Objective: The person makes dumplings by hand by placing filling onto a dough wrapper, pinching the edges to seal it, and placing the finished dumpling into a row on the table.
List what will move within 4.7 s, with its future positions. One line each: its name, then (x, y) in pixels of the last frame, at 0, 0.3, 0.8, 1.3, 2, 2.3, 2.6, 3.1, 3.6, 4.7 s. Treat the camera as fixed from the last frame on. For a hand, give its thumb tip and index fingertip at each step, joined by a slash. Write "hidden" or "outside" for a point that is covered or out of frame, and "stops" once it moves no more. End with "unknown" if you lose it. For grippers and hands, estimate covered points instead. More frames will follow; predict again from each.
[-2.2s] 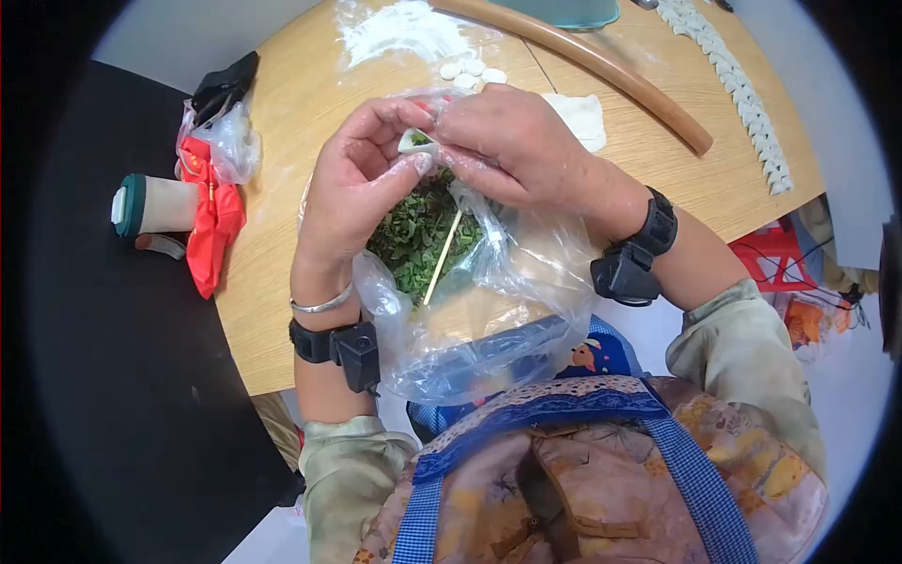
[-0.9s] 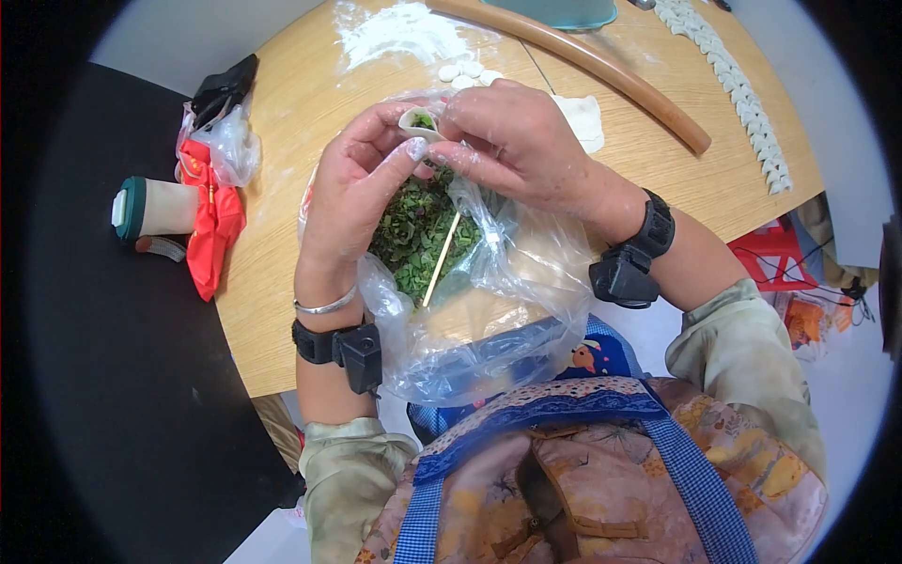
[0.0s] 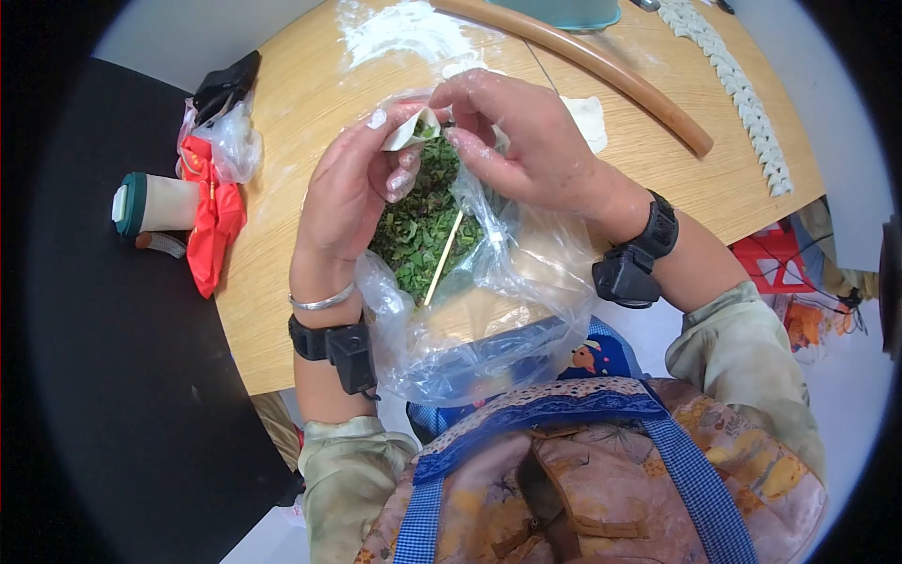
white dumpling with green filling: (413, 130) (410, 130) (416, 130) (414, 127) (417, 139) (418, 140) (416, 140) (422, 146) (414, 148) (427, 152)
left hand: (390, 118)/(431, 108) (415, 140)/(435, 110) (415, 131)/(439, 110) (409, 129)/(431, 108) (417, 136)/(426, 122) (421, 139)/(429, 125) (419, 140)/(429, 125) (425, 145)/(430, 130) (422, 160)/(425, 128) (431, 171)/(437, 136)
right hand: (457, 137)/(447, 105) (455, 142)/(444, 116) (453, 151)/(434, 116) (454, 150)/(437, 114) (453, 161)/(462, 121) (447, 172)/(452, 138) (448, 162)/(443, 137) (449, 171)/(453, 144) (442, 167)/(458, 148) (447, 159)/(425, 141)

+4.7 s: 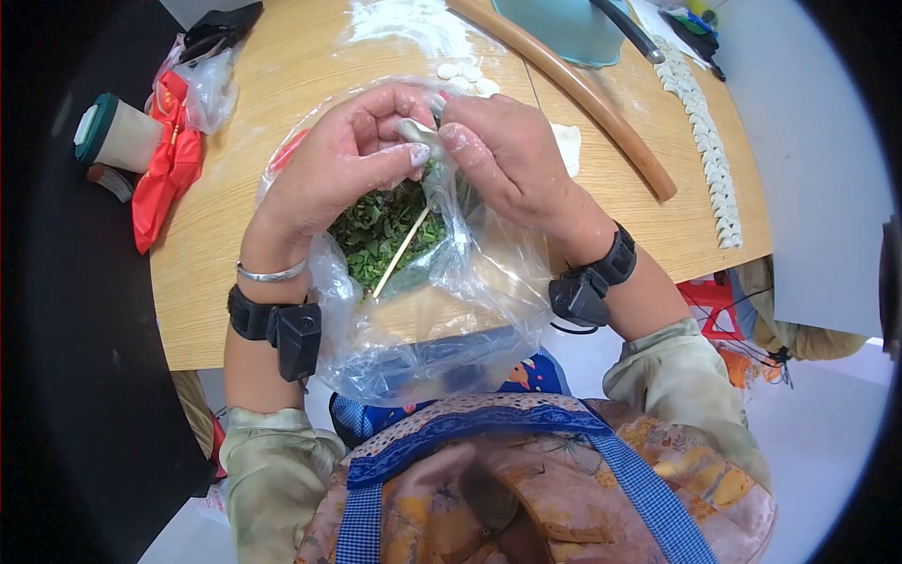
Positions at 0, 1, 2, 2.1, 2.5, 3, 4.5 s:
white dumpling with green filling: (421, 137) (429, 145) (435, 151) (434, 152) (428, 141) (424, 129) (422, 103)
left hand: (421, 156)/(435, 124) (426, 146)/(442, 127) (429, 152)/(435, 142) (428, 151)/(433, 144) (424, 140)/(435, 117) (421, 127)/(433, 109) (415, 119)/(418, 87)
right hand: (441, 148)/(422, 125) (444, 132)/(437, 121) (447, 121)/(455, 134) (447, 123)/(457, 136) (448, 126)/(453, 134) (447, 122)/(450, 130) (450, 118)/(448, 96)

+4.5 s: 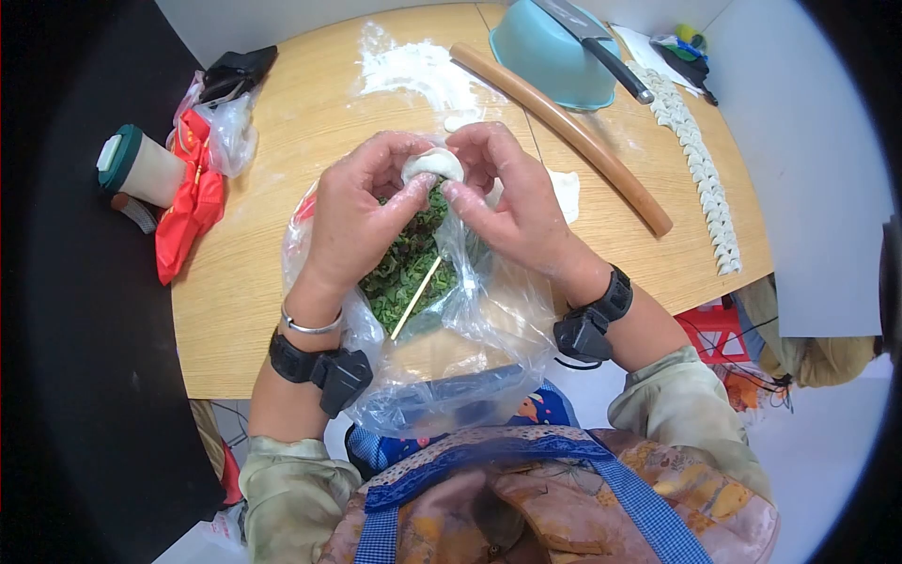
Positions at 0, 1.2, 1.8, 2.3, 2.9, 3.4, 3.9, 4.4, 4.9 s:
white dumpling with green filling: (433, 165) (706, 117) (683, 126) (681, 124) (686, 127) hidden hidden hidden hidden
left hand: (427, 180)/(429, 149) (421, 172)/(424, 161) (422, 174)/(423, 161) (423, 179)/(424, 162) (426, 178)/(426, 164) (434, 178)/(437, 168) (442, 185)/(445, 173) stops
right hand: (458, 179)/(456, 158) (697, 115)/(705, 111) (684, 130)/(683, 129) (685, 130)/(684, 129) (689, 134)/(692, 123) (699, 137)/(708, 127) (580, 185)/(575, 175) (570, 186)/(573, 176) (564, 187)/(560, 173)

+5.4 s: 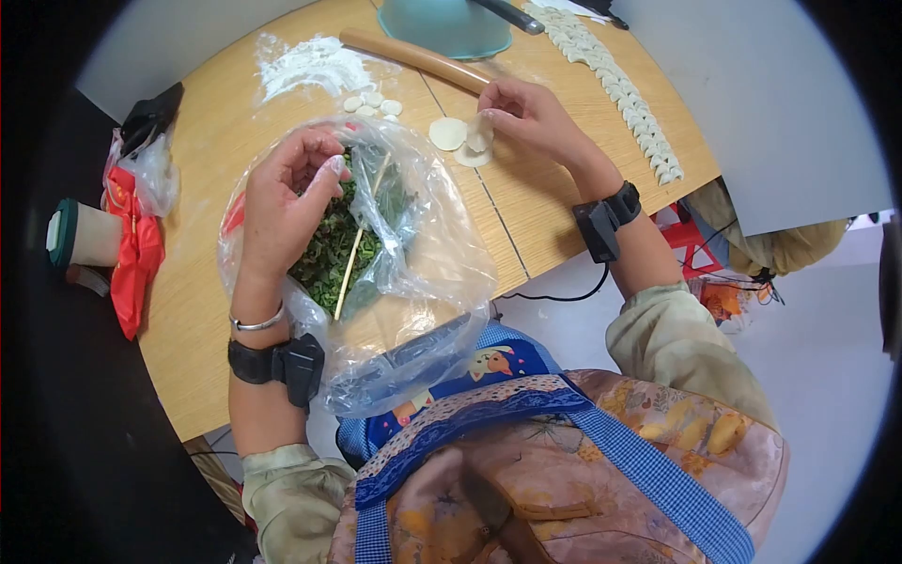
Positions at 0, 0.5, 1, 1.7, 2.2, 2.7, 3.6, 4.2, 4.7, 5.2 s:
round dough wrapper: (472, 152) (478, 152) (506, 148) (369, 157) (337, 152) (358, 159) (395, 146) (429, 121) (411, 148) (403, 132)
round dough wrapper: (479, 133) (495, 148) (520, 123) (388, 117) (440, 110) (379, 146) (517, 93) hidden hidden hidden
left hand: (337, 165)/(338, 153) (339, 163)/(340, 152) (342, 168)/(345, 156) (346, 164)/(351, 150) (314, 151)/(333, 131) (339, 157)/(354, 139) (409, 135)/(410, 130) (437, 138)/(425, 104) (417, 150)/(416, 128) (416, 137)/(409, 130)
right hand: (487, 116)/(484, 115) (518, 148)/(509, 144) (527, 110)/(518, 107) (381, 119)/(373, 108) (428, 105)/(425, 97) (384, 160)/(381, 160) (544, 85)/(529, 84) (465, 112)/(460, 110) (446, 148)/(439, 135) (432, 147)/(432, 130)

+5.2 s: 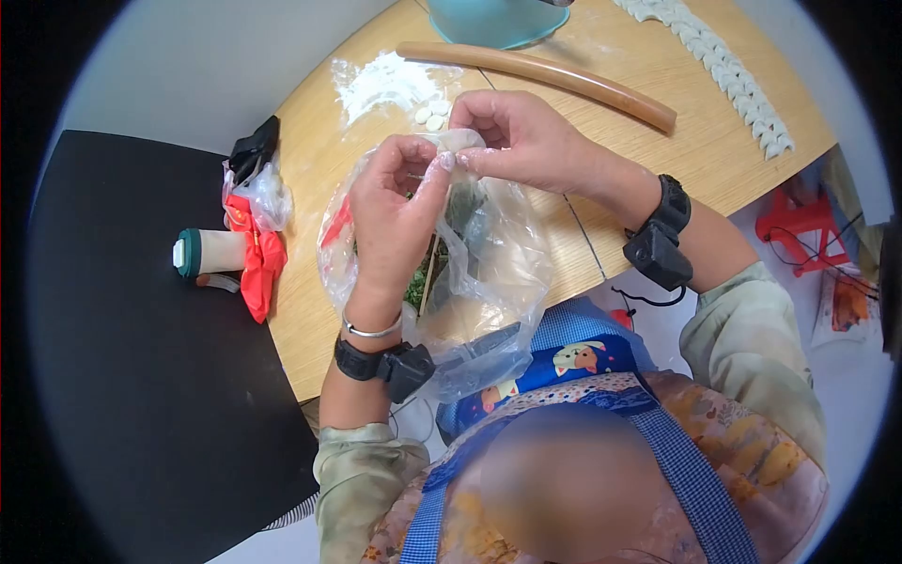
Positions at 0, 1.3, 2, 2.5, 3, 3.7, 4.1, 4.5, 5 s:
round dough wrapper: (454, 145) (442, 169) (329, 182) (345, 193) (345, 196) (371, 215) (382, 194) (377, 200) (378, 203)
left hand: (444, 159)/(438, 153) (396, 143)/(450, 140) (290, 183)/(331, 159) (305, 192)/(346, 169) (306, 195)/(342, 172) (344, 202)/(371, 180) (377, 189)/(391, 166) (370, 203)/(383, 169) (358, 193)/(380, 167)
right hand: (460, 166)/(459, 149) (464, 149)/(449, 141) (438, 154)/(438, 148) (412, 233)/(393, 213) (402, 224)/(397, 216) (389, 208)/(374, 201) (399, 189)/(382, 179) (407, 198)/(390, 188) (406, 211)/(396, 194)

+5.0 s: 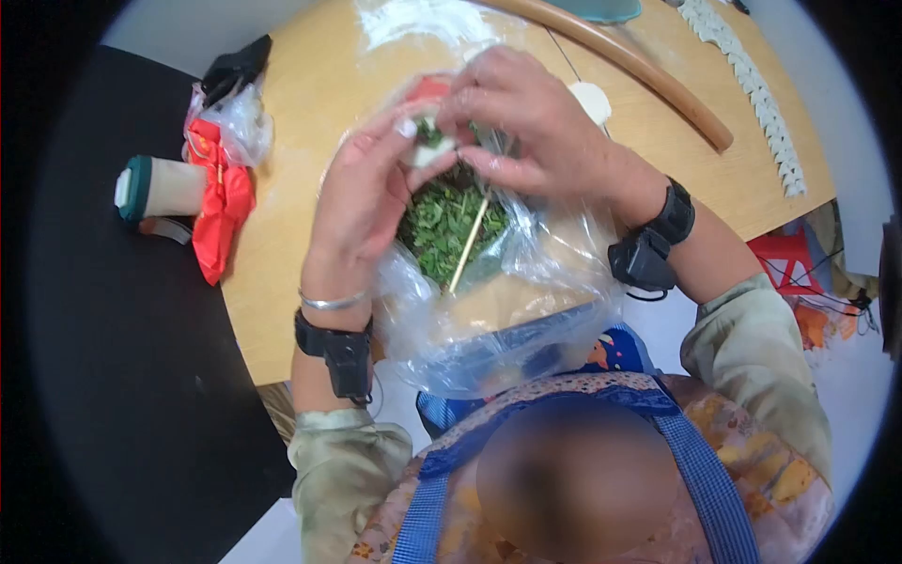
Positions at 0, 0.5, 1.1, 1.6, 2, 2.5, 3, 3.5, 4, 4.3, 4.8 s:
round dough wrapper: (428, 140) (399, 126) (414, 134) (445, 157) (425, 140) (428, 147) (436, 143) (441, 135) (434, 126) (431, 128) (426, 132)
left hand: (410, 119)/(438, 96) (387, 119)/(408, 96) (396, 121)/(424, 100) (438, 138)/(467, 120) (414, 127)/(438, 103) (420, 129)/(444, 108) (439, 134)/(469, 114) (443, 135)/(460, 108) (422, 123)/(439, 109) stops
right hand: (474, 157)/(471, 132) (473, 183)/(470, 166) (468, 159)/(468, 146) (466, 145)/(461, 130) (471, 156)/(455, 134) (456, 160)/(461, 145) (465, 140)/(468, 123) (467, 132)/(466, 112) (467, 146)/(477, 109) (466, 158)/(474, 129) (464, 155)/(464, 136)

